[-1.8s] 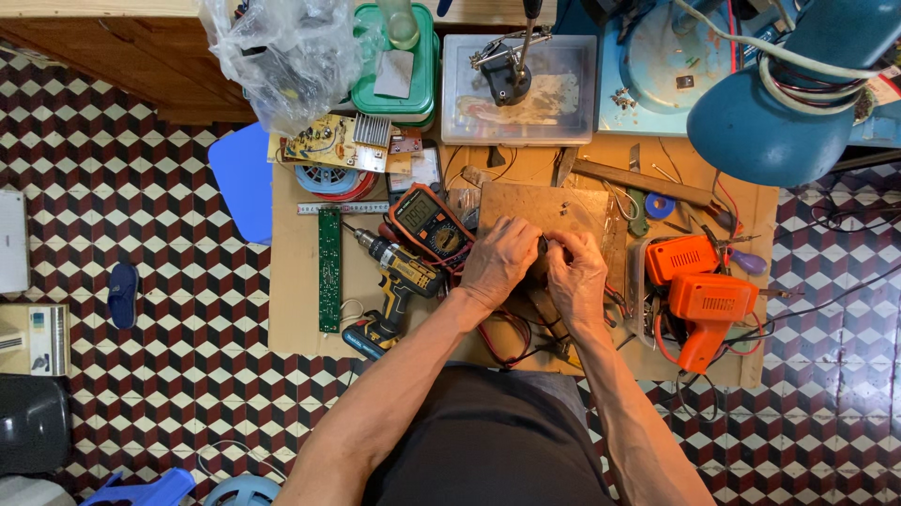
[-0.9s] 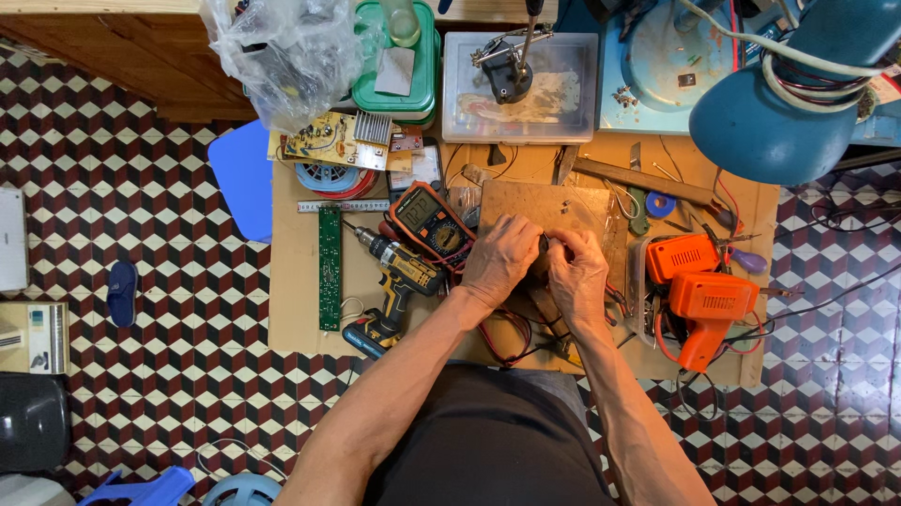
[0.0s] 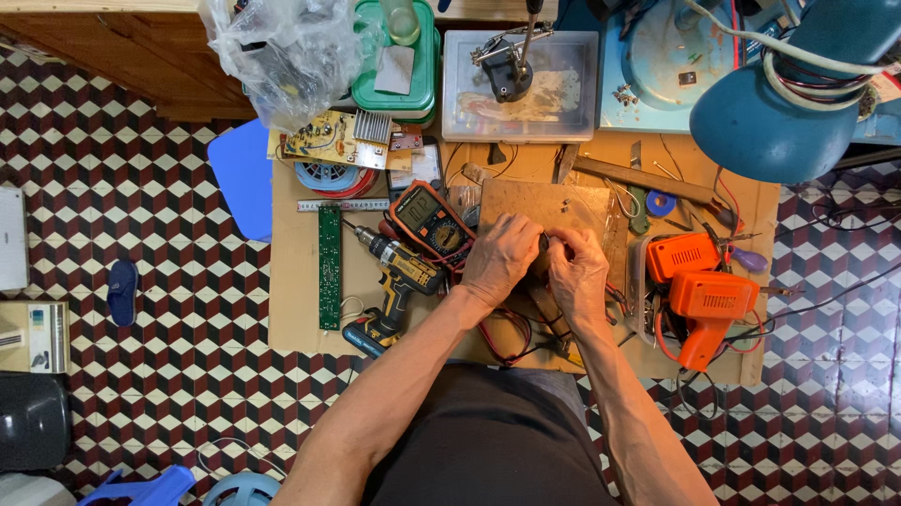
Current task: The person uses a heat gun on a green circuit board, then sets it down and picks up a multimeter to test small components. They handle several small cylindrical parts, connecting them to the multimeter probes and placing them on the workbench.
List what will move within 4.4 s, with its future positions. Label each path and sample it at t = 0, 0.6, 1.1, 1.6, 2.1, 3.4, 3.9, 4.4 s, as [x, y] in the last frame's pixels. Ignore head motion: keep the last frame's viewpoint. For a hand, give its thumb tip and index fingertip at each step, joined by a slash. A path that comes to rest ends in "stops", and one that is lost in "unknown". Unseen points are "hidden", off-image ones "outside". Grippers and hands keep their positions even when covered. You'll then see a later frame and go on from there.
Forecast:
small dark cylindrical component: [543, 240] [546, 242] [547, 242] [546, 242] [545, 241] [547, 240] [570, 231] hidden
right hand: [554, 240]/[551, 233] [556, 242]/[554, 235] [557, 241]/[555, 235] [557, 241]/[555, 235] [556, 240]/[552, 235] [557, 241]/[554, 234] [580, 232]/[574, 227] [647, 127]/[637, 126]

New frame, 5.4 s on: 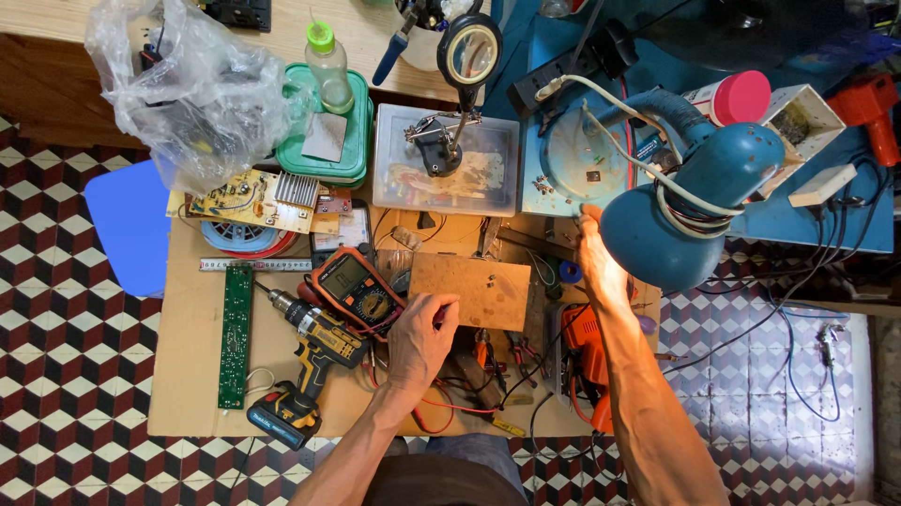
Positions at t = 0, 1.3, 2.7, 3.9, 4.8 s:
red multimeter probe: [439, 318] [439, 320] [437, 319] [463, 340] [450, 343]
left hand: [455, 305]/[451, 299] [453, 307]/[450, 300] [453, 308]/[449, 301] [493, 336]/[494, 322] [476, 337]/[477, 328]
right hand: [586, 214]/[583, 207] [560, 203]/[553, 206] [552, 209]/[555, 200] [515, 321]/[506, 321] [508, 333]/[494, 327]

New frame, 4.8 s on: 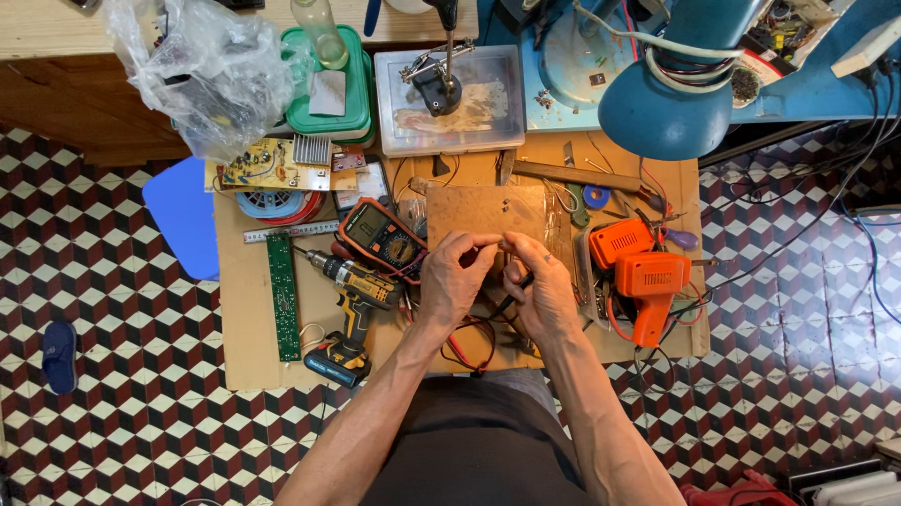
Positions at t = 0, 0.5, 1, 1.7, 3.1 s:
black multimeter probe: [510, 295] [507, 339] [509, 267] [499, 255] [498, 251]
small dark cylindrical component: [501, 240] [484, 233] [493, 237] stops
left hand: [493, 248]/[494, 241] [478, 236]/[478, 230] stops
right hand: [526, 241]/[513, 240] [514, 302]/[490, 299] [504, 242]/[500, 236] [501, 237]/[498, 233] [499, 237]/[497, 234]

